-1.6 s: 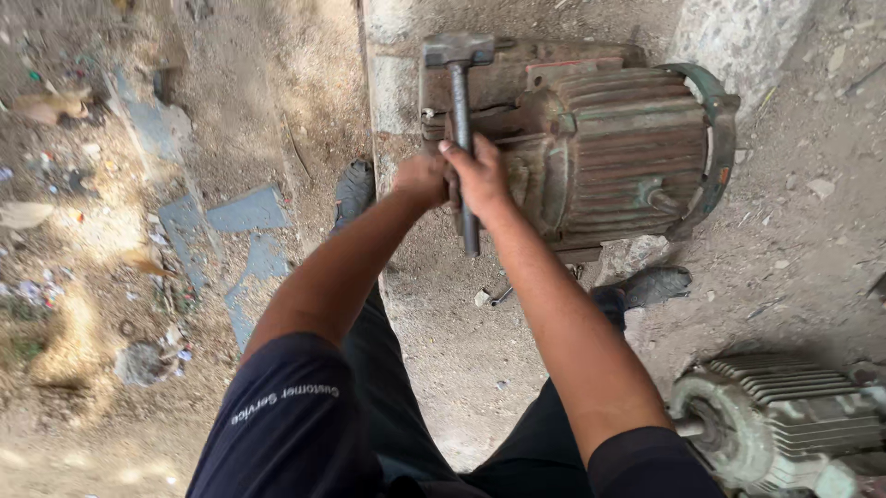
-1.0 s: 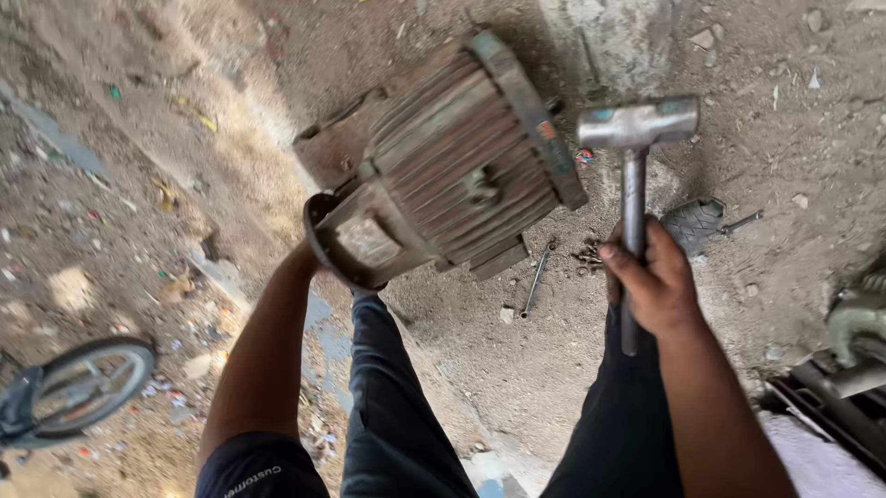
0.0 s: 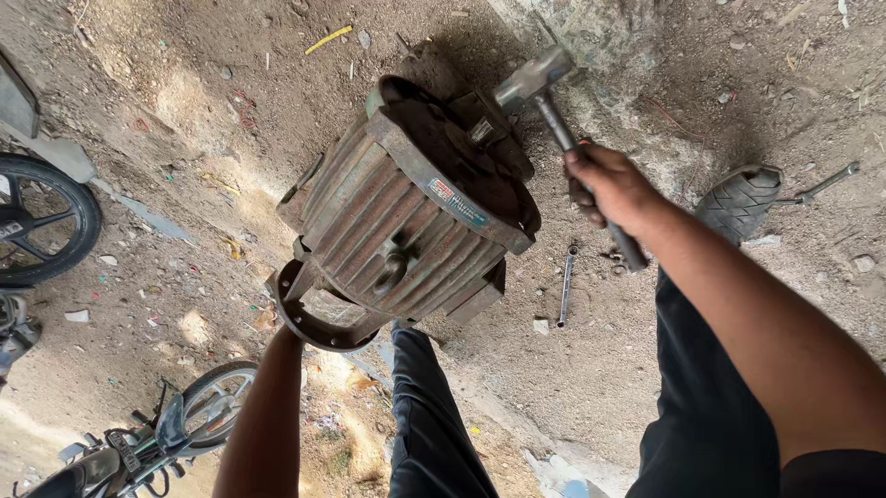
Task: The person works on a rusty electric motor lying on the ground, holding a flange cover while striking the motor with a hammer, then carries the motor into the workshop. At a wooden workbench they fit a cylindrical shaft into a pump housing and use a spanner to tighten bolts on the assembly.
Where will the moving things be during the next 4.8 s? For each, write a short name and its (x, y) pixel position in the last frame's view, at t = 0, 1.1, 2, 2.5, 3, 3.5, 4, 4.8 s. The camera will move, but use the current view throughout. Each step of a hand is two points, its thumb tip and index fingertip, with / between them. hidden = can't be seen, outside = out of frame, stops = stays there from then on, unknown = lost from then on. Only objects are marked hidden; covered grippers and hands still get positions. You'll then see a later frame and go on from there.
steel hammer: (556, 125) (603, 249) (390, 201) (388, 197) (394, 195) (387, 190) (385, 192) (392, 188)
steel motor shaft: hidden hidden (397, 274) (380, 289) (381, 283) (392, 278) (390, 275) (382, 271)
left hand: (344, 288)/(332, 264) (384, 297)/(383, 277) (395, 287)/(393, 274) (396, 296)/(407, 285) (385, 296)/(371, 269) (381, 275)/(379, 263) (401, 305)/(408, 277) (395, 295)/(398, 275)
right hand: (573, 153)/(575, 177) (600, 301)/(588, 303) (400, 235)/(417, 239) (400, 236)/(415, 238) (404, 226)/(421, 233) (400, 226)/(419, 234) (397, 229)/(417, 237) (405, 222)/(421, 229)

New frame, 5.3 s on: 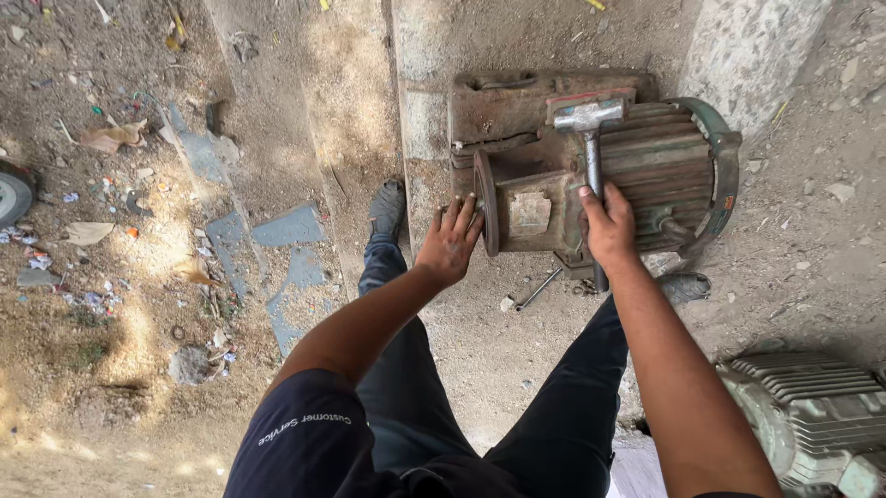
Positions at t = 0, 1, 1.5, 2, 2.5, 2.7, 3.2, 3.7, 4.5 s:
steel hammer: (592, 162) (594, 162) (592, 163) (571, 159) (648, 262) (723, 246) (655, 223) (696, 232) (664, 236)
left hand: (467, 241)/(482, 199) (481, 226)/(477, 209) (473, 215)/(469, 200) (476, 222)/(469, 216) (467, 209)/(461, 172) (445, 217)/(428, 173) (495, 168)/(472, 164) (479, 164)/(461, 166) (460, 188)/(442, 159)
right hand: (583, 188)/(584, 197) (582, 192)/(584, 199) (582, 191)/(584, 200) (563, 182)/(562, 182) (660, 307)/(641, 293) (716, 273)/(684, 277) (660, 233)/(632, 246) (696, 244)/(667, 249) (667, 252)/(641, 260)

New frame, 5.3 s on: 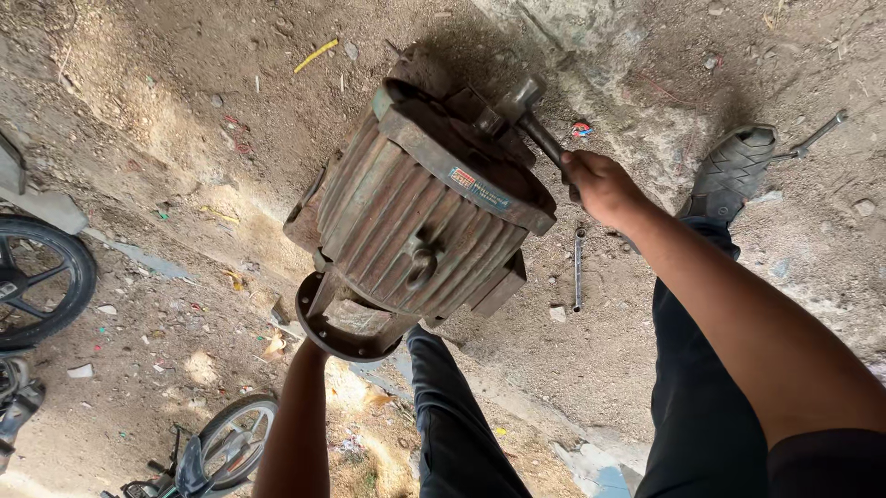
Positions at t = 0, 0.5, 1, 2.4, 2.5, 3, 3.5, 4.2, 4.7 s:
steel hammer: (543, 138) (575, 119) (562, 78) (629, 259) (608, 265) (610, 241) (599, 241) (593, 241) (595, 255)
left hand: (324, 273)/(358, 266) (319, 271)/(358, 264) (317, 294)/(335, 281) (378, 302)/(352, 282) (374, 285)/(361, 274) (368, 326)/(347, 318) (365, 301)/(355, 291) (366, 305)/(362, 296) (374, 338)/(341, 320)
right hand: (554, 152)/(555, 182) (585, 117)/(575, 160) (588, 107)/(585, 141) (647, 276)/(622, 301) (623, 280)/(607, 307) (617, 256)/(607, 281) (604, 256)/(596, 280) (589, 250)/(585, 274) (586, 267)/(585, 283)

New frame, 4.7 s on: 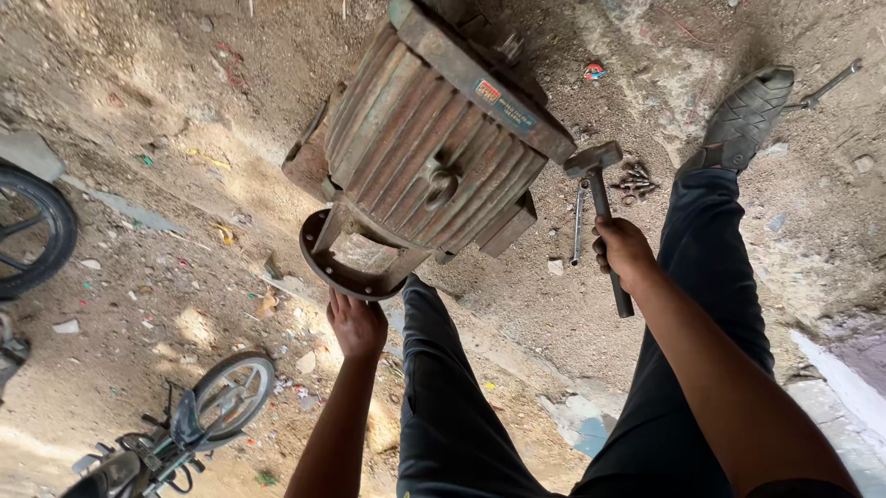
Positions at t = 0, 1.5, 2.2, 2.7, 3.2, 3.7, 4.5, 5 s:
steel hammer: (601, 202) (599, 153) (599, 153) hidden hidden hidden hidden hidden
left hand: (375, 283)/(342, 263) (364, 334)/(356, 293) outside unknown
right hand: (593, 212)/(590, 230) (819, 429)/(825, 420) outside unknown

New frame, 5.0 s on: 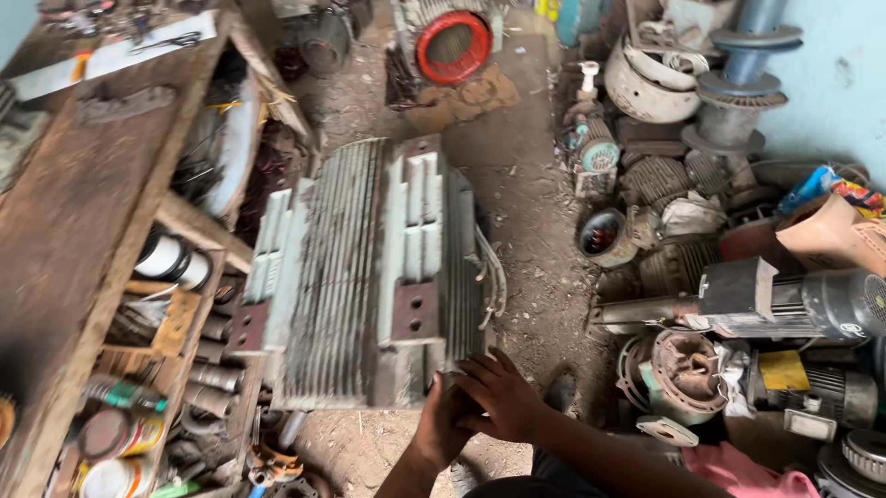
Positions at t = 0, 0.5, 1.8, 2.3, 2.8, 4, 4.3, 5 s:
left hand: (432, 371)/(488, 371) (537, 272)/(581, 290) (596, 186)/(583, 223) (612, 191)/(596, 215) (620, 168)/(600, 199) (618, 163)/(604, 197) (624, 160)/(605, 188) (597, 132)/(583, 157)
right hand: (463, 424)/(456, 373) (556, 322)/(555, 276) (579, 204)/(583, 182) (592, 206)/(586, 179) (602, 192)/(590, 172) (612, 173)/(600, 162) (606, 176)/(596, 149) (578, 143)/(570, 122)

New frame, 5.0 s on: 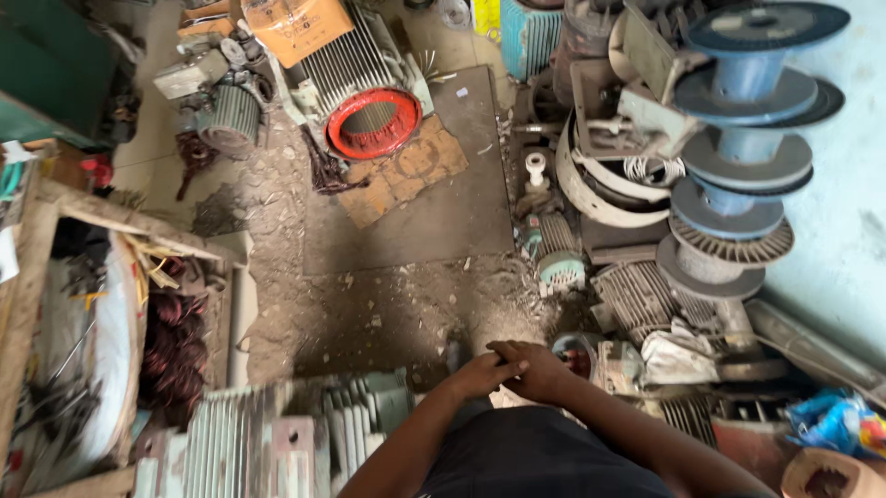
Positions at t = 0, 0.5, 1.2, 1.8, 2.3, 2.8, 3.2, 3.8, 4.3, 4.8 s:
left hand: (524, 365)/(518, 361) (464, 296)/(470, 308) (404, 304)/(418, 303) (387, 442)/(399, 424) outside/(377, 478) (408, 380)/(415, 373) (421, 300)/(429, 302) (331, 246)/(346, 252) (251, 185)/(266, 196) (221, 159)/(239, 172)
right hand: (501, 382)/(489, 344) (446, 322)/(438, 292) (425, 329)/(396, 334) (416, 447)/(395, 463) outside (415, 402)/(388, 391) (425, 304)/(404, 283) (324, 267)/(290, 246) (251, 207)/(227, 191) (206, 165)/(187, 156)

